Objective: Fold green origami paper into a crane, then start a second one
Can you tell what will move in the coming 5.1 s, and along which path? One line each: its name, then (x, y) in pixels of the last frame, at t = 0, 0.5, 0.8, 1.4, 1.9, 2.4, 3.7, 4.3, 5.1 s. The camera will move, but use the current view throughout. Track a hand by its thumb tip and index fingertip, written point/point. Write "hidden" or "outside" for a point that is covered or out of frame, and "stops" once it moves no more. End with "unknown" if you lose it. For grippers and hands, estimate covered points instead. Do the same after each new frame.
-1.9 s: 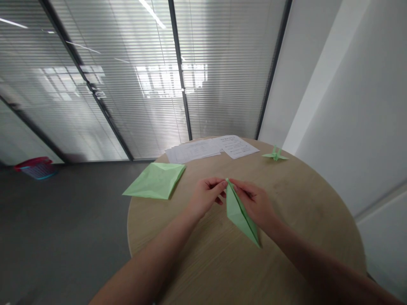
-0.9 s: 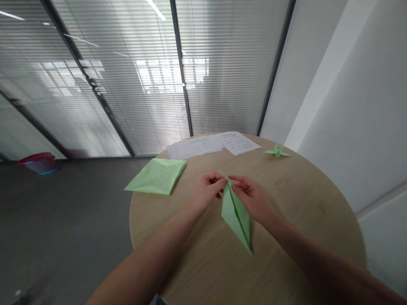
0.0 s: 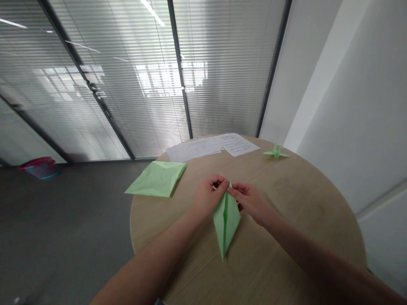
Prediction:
partly folded green origami paper: (226, 219) (227, 210) (229, 207) (241, 200) (235, 191) (233, 191) (228, 211) (232, 196) (231, 183)
left hand: (228, 182)/(228, 186) (229, 182)/(230, 189) (232, 185)/(232, 194) (235, 192)/(232, 198) (228, 189)/(229, 190) (230, 187)/(227, 181) (219, 173)/(224, 178) (219, 173)/(224, 181) (223, 182)/(220, 178)
right hand: (228, 188)/(226, 195) (231, 185)/(230, 191) (234, 181)/(232, 187) (246, 172)/(243, 176) (236, 178)/(234, 187) (232, 183)/(231, 188) (223, 201)/(225, 208) (230, 186)/(228, 192) (232, 183)/(230, 182)

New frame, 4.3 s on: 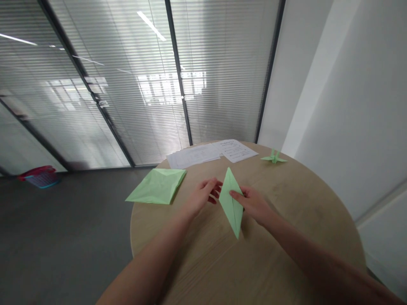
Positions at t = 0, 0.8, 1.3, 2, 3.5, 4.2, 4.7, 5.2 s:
partly folded green origami paper: (231, 202) (230, 189) (228, 189) (224, 193) (223, 187) (222, 187) (225, 191) (225, 194)
left hand: (218, 179)/(223, 187) (223, 188)/(219, 184) (222, 187)/(218, 183) (222, 187)/(216, 179) (226, 187)/(219, 183) (227, 190)/(225, 186) (226, 184)/(228, 188) (223, 183)/(226, 192)
right hand: (229, 192)/(228, 198) (232, 189)/(229, 188) (234, 187)/(237, 185) (235, 187)/(231, 189) (234, 189)/(235, 185) (240, 193)/(230, 190) (234, 192)/(229, 191) (232, 195)/(229, 194)

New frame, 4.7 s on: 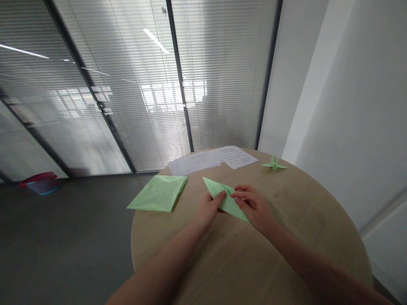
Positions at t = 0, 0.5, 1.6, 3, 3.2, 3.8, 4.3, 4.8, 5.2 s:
partly folded green origami paper: (226, 198) (227, 202) (226, 207) (232, 199) stops
left hand: (228, 192)/(229, 196) (225, 190)/(228, 199) (230, 198)/(228, 202) (224, 196)/(223, 197) (224, 197)/(222, 198) (224, 197)/(223, 200) (228, 199)/(222, 202) (224, 199)/(220, 206) (225, 194)/(226, 203)
right hand: (235, 199)/(230, 198) (233, 202)/(230, 202) (225, 208)/(228, 217) (230, 198)/(232, 202) (230, 198)/(232, 202) (231, 199)/(233, 204) (232, 197)/(233, 204) (231, 199)/(231, 205) (232, 197)/(230, 203)

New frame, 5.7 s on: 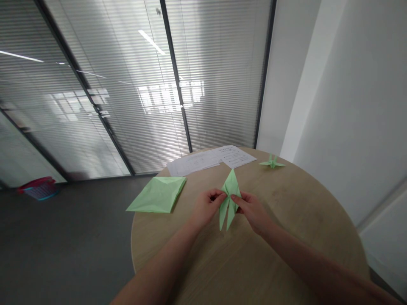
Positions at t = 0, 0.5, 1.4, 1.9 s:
left hand: (226, 196)/(227, 200) (227, 194)/(222, 198) (228, 210)/(223, 215) (235, 213)/(232, 218)

